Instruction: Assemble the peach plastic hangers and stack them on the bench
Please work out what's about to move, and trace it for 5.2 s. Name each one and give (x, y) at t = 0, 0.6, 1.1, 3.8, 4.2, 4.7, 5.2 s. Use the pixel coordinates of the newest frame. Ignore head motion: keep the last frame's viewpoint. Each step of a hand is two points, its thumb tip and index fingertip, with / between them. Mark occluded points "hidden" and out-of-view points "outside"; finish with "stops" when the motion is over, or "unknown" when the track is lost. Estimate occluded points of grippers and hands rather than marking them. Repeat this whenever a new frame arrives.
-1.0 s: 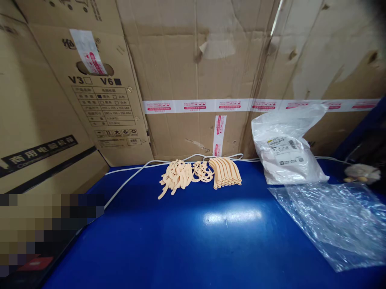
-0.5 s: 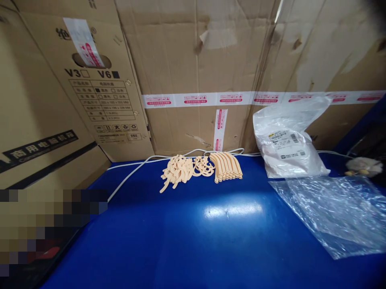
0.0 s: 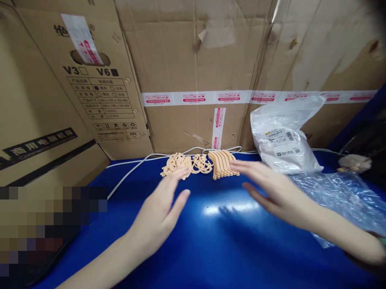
left hand: (190, 193)/(192, 176) (204, 206)/(204, 187) (204, 206)/(204, 187) (204, 196)/(204, 181) (205, 206)/(206, 188) stops
right hand: (245, 185)/(230, 173) (220, 204)/(212, 189) (220, 204)/(212, 189) (221, 204)/(213, 191) (221, 203)/(213, 191) (221, 204)/(212, 191) (221, 191)/(216, 183)

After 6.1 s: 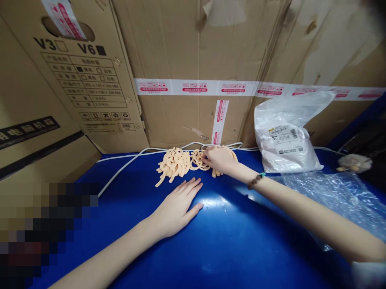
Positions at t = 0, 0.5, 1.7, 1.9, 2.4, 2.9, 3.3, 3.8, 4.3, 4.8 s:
peach plastic hanger hook: (204, 158) (206, 171) (240, 166) (239, 167) (238, 167) (240, 166) (226, 167) (222, 170) (222, 173) (221, 176)
curved peach hanger arm: hidden hidden hidden hidden (214, 156) (203, 155) (191, 180) (184, 197) (181, 207) (183, 207)
left hand: (204, 204)/(204, 185) (197, 190)/(197, 172) (216, 166)/(215, 171) (218, 160)/(214, 157) (216, 155)/(212, 151) (203, 156)/(205, 155) (192, 185)/(188, 191) (191, 195)/(194, 188) (196, 205)/(190, 214) (197, 209)/(194, 218)
right hand: (203, 161)/(204, 155) (213, 176)/(214, 177) (237, 171)/(238, 182) (235, 172)/(238, 184) (233, 175)/(236, 187) (234, 173)/(238, 187) (221, 172)/(225, 183) (217, 176)/(223, 188) (217, 182)/(220, 185) (216, 187)/(219, 181)

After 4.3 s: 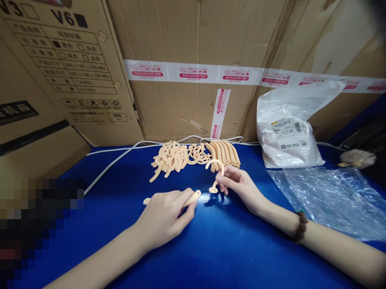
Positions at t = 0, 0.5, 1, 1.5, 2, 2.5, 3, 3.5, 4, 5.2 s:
peach plastic hanger hook: (221, 168) (221, 170) (220, 173) (221, 173) (219, 177) (216, 177) (217, 177) (219, 175) (218, 178) (188, 169)
curved peach hanger arm: (176, 204) (178, 204) (180, 206) (179, 199) (179, 197) (176, 196) (175, 195) (174, 194) (177, 196) (173, 210)
left hand: (192, 201)/(186, 211) (194, 206)/(190, 215) (198, 210)/(204, 204) (198, 206)/(204, 197) (198, 208)/(207, 197) (199, 209)/(208, 200) (199, 206)/(208, 199) (198, 203)/(205, 193) (198, 206)/(211, 192) (188, 185)/(193, 182)
right hand: (216, 177)/(219, 180) (214, 182)/(217, 176) (213, 186)/(218, 177) (213, 186)/(212, 173) (213, 190)/(209, 176) (211, 193)/(204, 171) (210, 190)/(203, 170) (211, 187)/(205, 165) (209, 189)/(204, 169) (233, 147)/(236, 144)

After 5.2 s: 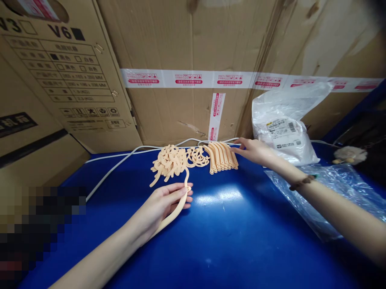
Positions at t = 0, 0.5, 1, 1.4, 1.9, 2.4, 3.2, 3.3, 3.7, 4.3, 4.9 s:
peach plastic hanger hook: (188, 173) (189, 172) (190, 173) (191, 175) (195, 173) (200, 174) (202, 177) (203, 178) (205, 175) (209, 177) (209, 178)
curved peach hanger arm: (174, 214) (173, 216) (174, 216) (173, 218) (175, 217) (177, 218) (181, 218) (181, 219) (183, 217) (182, 221) (181, 222)
curved peach hanger arm: (233, 155) (232, 153) (242, 134) (220, 180) (209, 201) (212, 196) (212, 202) (213, 203) (215, 201) (216, 204) (217, 204)
left hand: (188, 189)/(193, 186) (190, 189)/(195, 185) (191, 190)/(196, 186) (192, 190)/(197, 189) (192, 187)/(200, 188) (202, 189)/(208, 191) (205, 199)/(208, 198) (205, 200)/(209, 197) (204, 199)/(208, 193) (206, 204)/(209, 197) (206, 204)/(209, 199)
right hand: (230, 149)/(234, 146) (226, 150)/(230, 145) (241, 136)/(235, 130) (216, 182)/(214, 186) (209, 204)/(202, 195) (214, 198)/(210, 191) (214, 204)/(206, 194) (214, 205)/(205, 193) (217, 204)/(208, 193) (219, 206)/(212, 197) (223, 208)/(212, 198)

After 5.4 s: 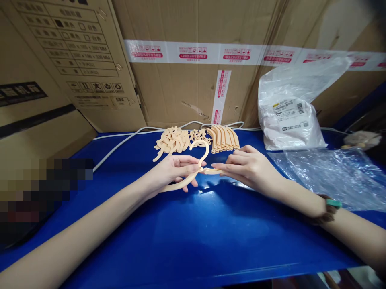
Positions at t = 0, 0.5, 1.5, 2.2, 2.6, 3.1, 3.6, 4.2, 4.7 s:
peach plastic hanger hook: (207, 148) (208, 149) (208, 146) (213, 153) (206, 147) (211, 150) (211, 150) (215, 151) (217, 157)
curved peach hanger arm: (179, 185) (180, 187) (184, 182) (177, 179) (173, 174) (175, 176) (181, 178) (211, 185) (217, 184)
curved peach hanger arm: (217, 172) (216, 173) (215, 174) (221, 174) (218, 158) (218, 156) (218, 153) (221, 146) (220, 152)
left hand: (203, 168)/(208, 166) (206, 169)/(206, 170) (203, 168)/(207, 163) (204, 176)/(206, 172) (200, 170)/(200, 163) (202, 175)/(203, 168) (204, 181)/(208, 171) (207, 191)/(211, 185) (204, 188)/(209, 185)
right hand: (223, 172)/(214, 166) (220, 175)/(212, 168) (219, 180)/(212, 171) (219, 179)/(215, 167) (223, 172)/(217, 160) (219, 176)/(209, 158) (217, 178)/(208, 162) (221, 166)/(224, 167) (232, 164)/(224, 166)

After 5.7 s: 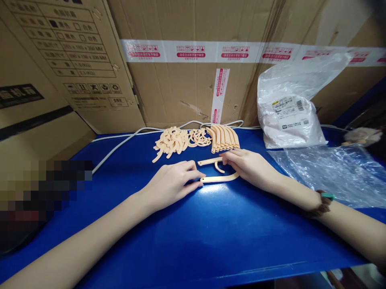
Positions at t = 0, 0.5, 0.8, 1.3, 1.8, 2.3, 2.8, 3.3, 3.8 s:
peach plastic hanger hook: (217, 166) (217, 167) (217, 167) (216, 165) (224, 155) stops
curved peach hanger arm: (221, 179) (220, 179) (220, 179) (218, 180) (217, 178) (221, 171) (224, 171) (222, 170) (220, 173)
curved peach hanger arm: (217, 160) (217, 161) (217, 161) (217, 161) (229, 150) (231, 148) stops
notched peach hanger end piece: hidden hidden hidden (167, 144) (170, 144) (196, 160) (194, 158) (198, 168) (195, 176)
left hand: (202, 183)/(205, 180) (201, 182)/(205, 179) (197, 174)/(198, 172) (180, 152)/(173, 155) (175, 146)/(170, 149) (179, 156)/(173, 158) (175, 157)/(168, 158) (179, 163)/(174, 167) (208, 183)/(195, 174)
right hand: (231, 161)/(225, 166) (228, 161)/(223, 165) (227, 161)/(222, 164) (213, 185)/(214, 183) (218, 182)/(217, 180) (219, 174)/(213, 168) (219, 173)/(214, 161) (220, 172)/(212, 165) (219, 173)/(208, 166)

